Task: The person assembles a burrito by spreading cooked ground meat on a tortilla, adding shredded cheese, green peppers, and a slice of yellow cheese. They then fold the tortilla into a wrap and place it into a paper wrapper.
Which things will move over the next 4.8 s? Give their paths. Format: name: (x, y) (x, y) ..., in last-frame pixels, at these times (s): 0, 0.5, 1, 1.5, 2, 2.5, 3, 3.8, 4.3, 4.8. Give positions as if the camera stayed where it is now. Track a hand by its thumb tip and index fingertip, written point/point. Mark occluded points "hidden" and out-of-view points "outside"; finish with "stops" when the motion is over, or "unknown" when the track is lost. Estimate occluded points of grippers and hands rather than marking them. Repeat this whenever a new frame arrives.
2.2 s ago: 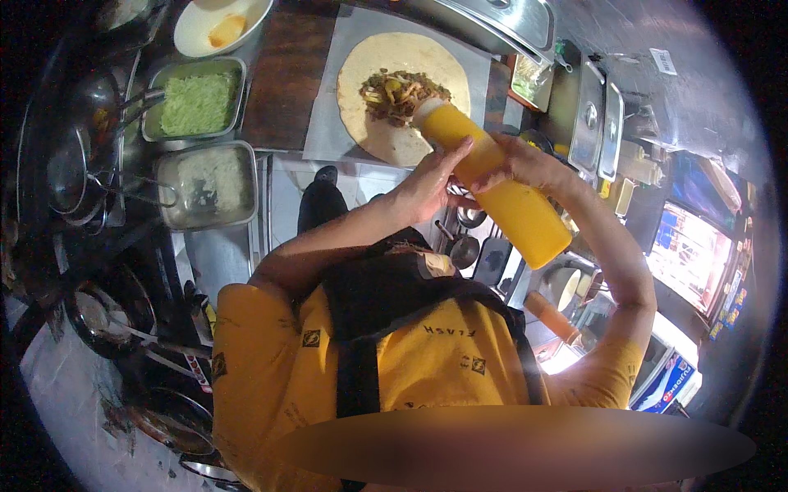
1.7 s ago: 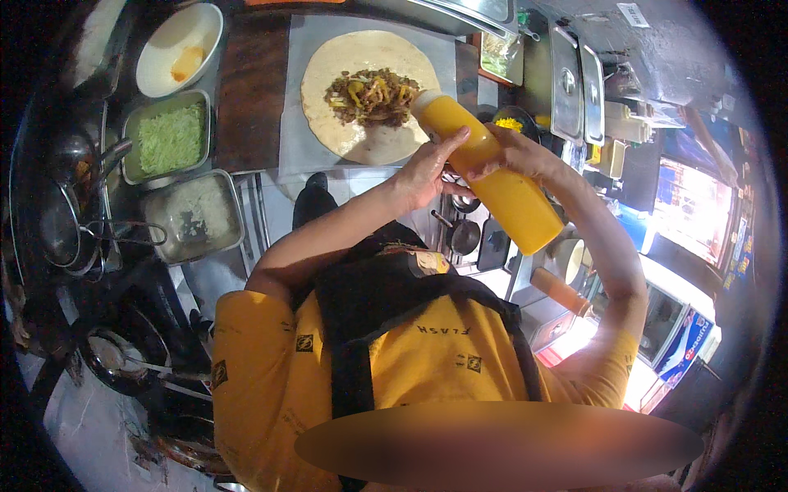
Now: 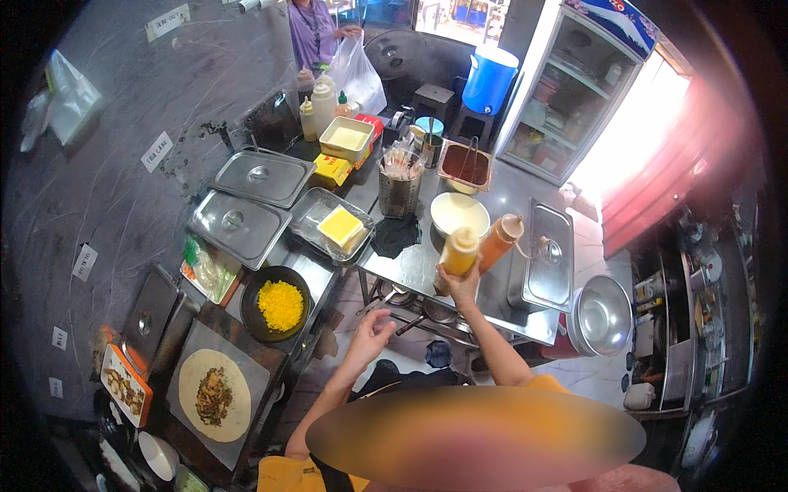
black cloth: (395, 235) (395, 235) (395, 235) (395, 235) (370, 293) (397, 269) (390, 249) stops
left hand: (394, 324)/(390, 314) (408, 325)/(402, 316) (372, 343)/(368, 336) (335, 361)/(333, 355) (355, 301)/(369, 299) (386, 259)/(395, 258) (315, 239)/(305, 228) (390, 286)/(391, 275) (434, 342)/(436, 333) (345, 292)/(338, 285)
right hand: (437, 267)/(472, 244) (447, 285)/(474, 275) (472, 273)/(476, 275) (400, 273)/(403, 262) (380, 306)/(378, 298) (398, 271)/(401, 256) (387, 260)/(390, 238) (418, 328)/(416, 316) (551, 304)/(544, 301) (480, 311)/(478, 312)

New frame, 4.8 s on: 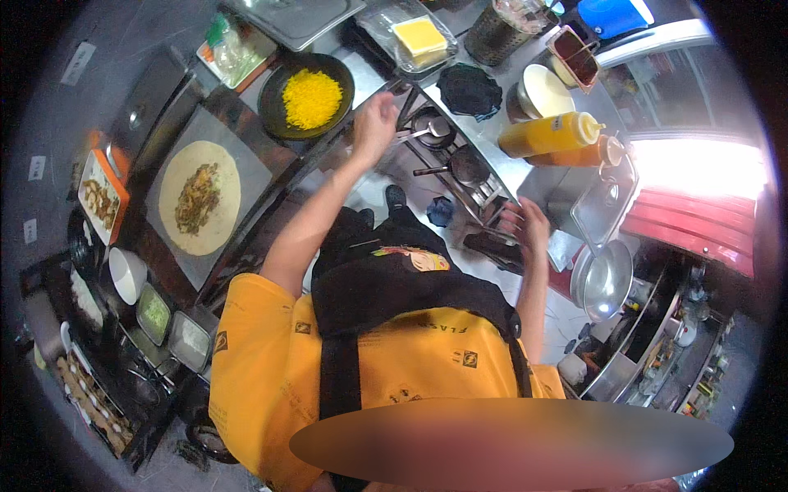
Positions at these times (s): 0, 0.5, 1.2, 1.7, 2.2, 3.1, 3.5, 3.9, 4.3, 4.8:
plastic-covered metal tray of cheese slices: (408, 34) (412, 32) (468, 112) (460, 63) (410, 43) (392, 42) stops
plastic-covered metal tray of green peppers: hidden hidden (395, 47) (408, 129) (348, 171) (227, 245) (212, 275) (212, 283) (192, 274) (195, 291)
pinch of chopped green peppers: hidden hidden hidden hidden hidden hidden hidden hidden (158, 283) (160, 241)
left hand: (395, 108)/(388, 98) (406, 60)/(393, 63) (405, 84)/(400, 87) (390, 168)/(393, 150) (329, 239)/(318, 217) (257, 296)/(230, 271) (240, 318)/(217, 300) (244, 324)/(223, 306) (223, 306)/(202, 294) (227, 319)/(205, 309)
right hand: (523, 200)/(518, 199) (448, 57)/(453, 50) (509, 159)/(508, 135) (499, 105)/(494, 86) (453, 55)/(448, 53) (266, 228)/(255, 223) (256, 263)/(249, 262) (254, 268)/(248, 265) (205, 239)/(205, 234) (186, 201)/(182, 195)

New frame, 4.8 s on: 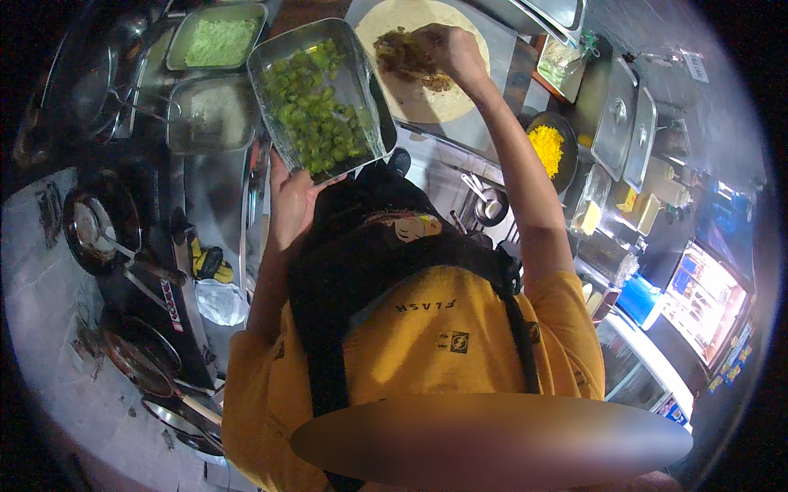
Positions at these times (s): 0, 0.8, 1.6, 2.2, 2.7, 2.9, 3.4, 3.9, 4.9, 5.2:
plastic-covered metal tray of green peppers: (320, 101) (319, 106) (314, 106) (321, 107) (335, 105) (330, 110) (345, 92) (341, 90) (326, 98) (326, 101)
pinch of chopped green peppers: (409, 44) (436, 49) (418, 46) stops
pinch of chopped green peppers: hidden hidden hidden hidden hidden hidden (407, 107) (461, 72) (460, 63) (459, 70)
left hand: (313, 169)/(297, 124) (308, 173)/(295, 129) (300, 181)/(285, 134) (308, 174)/(297, 129) (315, 169)/(303, 128) (314, 174)/(307, 136) (330, 161)/(323, 115) (324, 161)/(318, 119) (308, 169)/(293, 123) (308, 169)/(290, 122)
right hand: (419, 43)/(419, 32) (441, 49)/(438, 42) (401, 93)/(403, 82) (423, 54)/(425, 45) (393, 148)/(385, 136) (391, 157)/(388, 146) (410, 113)/(417, 101) (469, 70)/(463, 68) (470, 65)/(464, 49) (468, 61)/(467, 46)

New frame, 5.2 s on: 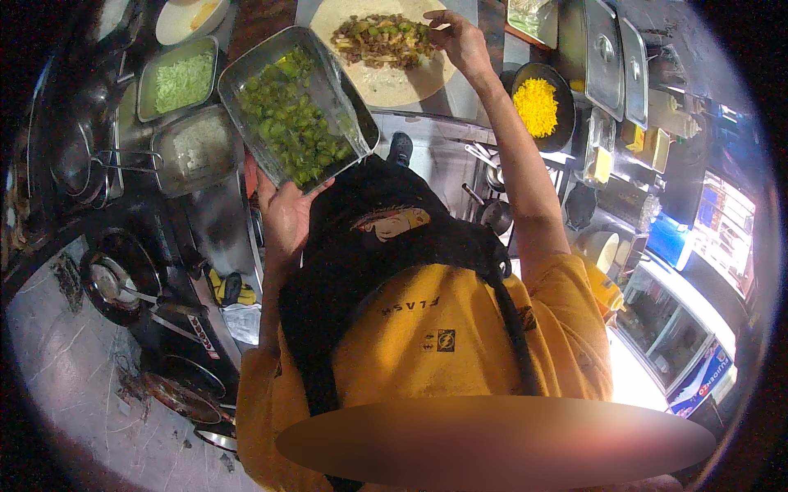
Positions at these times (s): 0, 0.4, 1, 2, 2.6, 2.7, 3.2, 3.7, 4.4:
right hand: (433, 31)/(427, 17) (442, 32)/(442, 22) (435, 38)/(430, 31) (433, 32)/(426, 24) (439, 30)/(434, 22) (435, 41)/(441, 36) (433, 43)/(440, 40) (434, 40)/(435, 33) (417, 60)/(424, 48)

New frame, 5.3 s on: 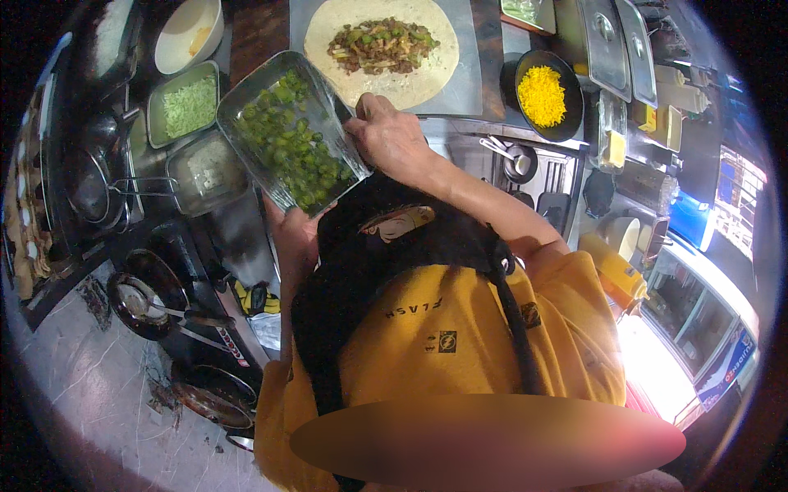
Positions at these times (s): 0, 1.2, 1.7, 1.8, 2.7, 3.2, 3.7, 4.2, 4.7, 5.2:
plastic-covered metal tray of cheese slices: (611, 133) (611, 133) (611, 133) (611, 133) (605, 131) (611, 130) (628, 149) (607, 137) (617, 139) (617, 139)
plastic-covered metal tray of green peppers: (294, 133) (290, 140) (303, 104) (336, 81) (577, 181) (576, 180) (586, 151) (573, 120) hidden hidden
yellow cheese slice: hidden hidden hidden hidden (603, 141) (607, 145) (624, 167) (603, 149) (616, 152) (633, 149)
clear plastic cheese wrapper: hidden hidden hidden hidden hidden hidden hidden hidden (616, 152) (633, 149)
left hand: (306, 200)/(283, 168) (302, 208)/(266, 171) (296, 193)/(284, 161) (307, 185)/(300, 146) (548, 191)/(558, 160) (552, 188)/(555, 161) (572, 175)/(572, 144) (570, 158)/(572, 143) (613, 134)/(614, 125) (629, 129)/(626, 124)
right hand: (361, 139)/(352, 130) (356, 27)/(368, 26) (434, 52)/(422, 30) (470, 70)/(469, 48) (595, 161)/(590, 158) (593, 158)/(590, 152) (610, 183)/(605, 178) (589, 172)/(591, 171) (613, 166)/(620, 167) (635, 168)/(635, 163)

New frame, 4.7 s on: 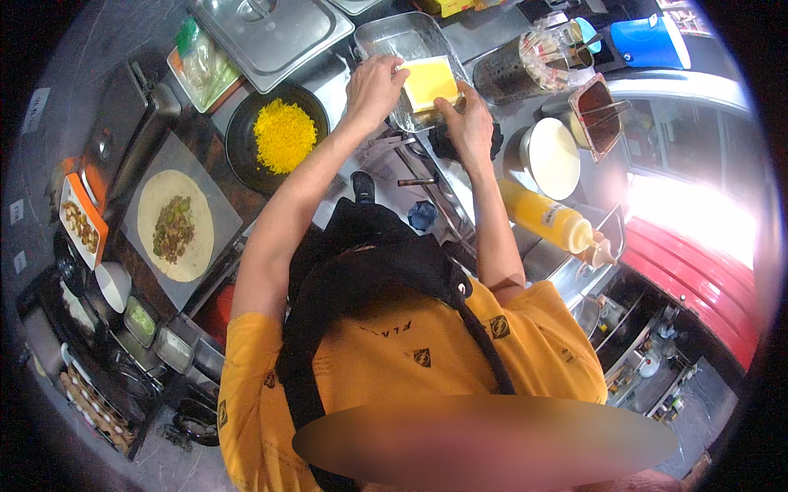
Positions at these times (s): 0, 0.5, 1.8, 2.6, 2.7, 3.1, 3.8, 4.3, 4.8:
yellow cheese slice: (430, 82) (427, 66) (205, 212) (183, 245) (180, 248) (188, 241) (154, 186) (167, 233) (177, 217)
clear plastic cheese wrapper: (430, 82) (427, 66) (195, 225) (181, 258) (181, 258) (185, 265) (172, 286) (180, 292) (180, 294)
left hand: (399, 72)/(395, 59) (394, 53)/(390, 50) (176, 251)/(174, 238) (174, 255)/(181, 245) (175, 254)/(182, 243) (174, 260)/(178, 254) (166, 297)/(168, 290) (173, 302)/(176, 296) (173, 301)/(170, 290)
right hand: (438, 102)/(460, 87) (448, 85)/(456, 73) (215, 195)/(221, 189) (191, 242)/(188, 217) (188, 260)/(182, 232) (195, 239)/(197, 230) (153, 184)/(153, 176) (160, 228)/(157, 223) (178, 210)/(165, 203)

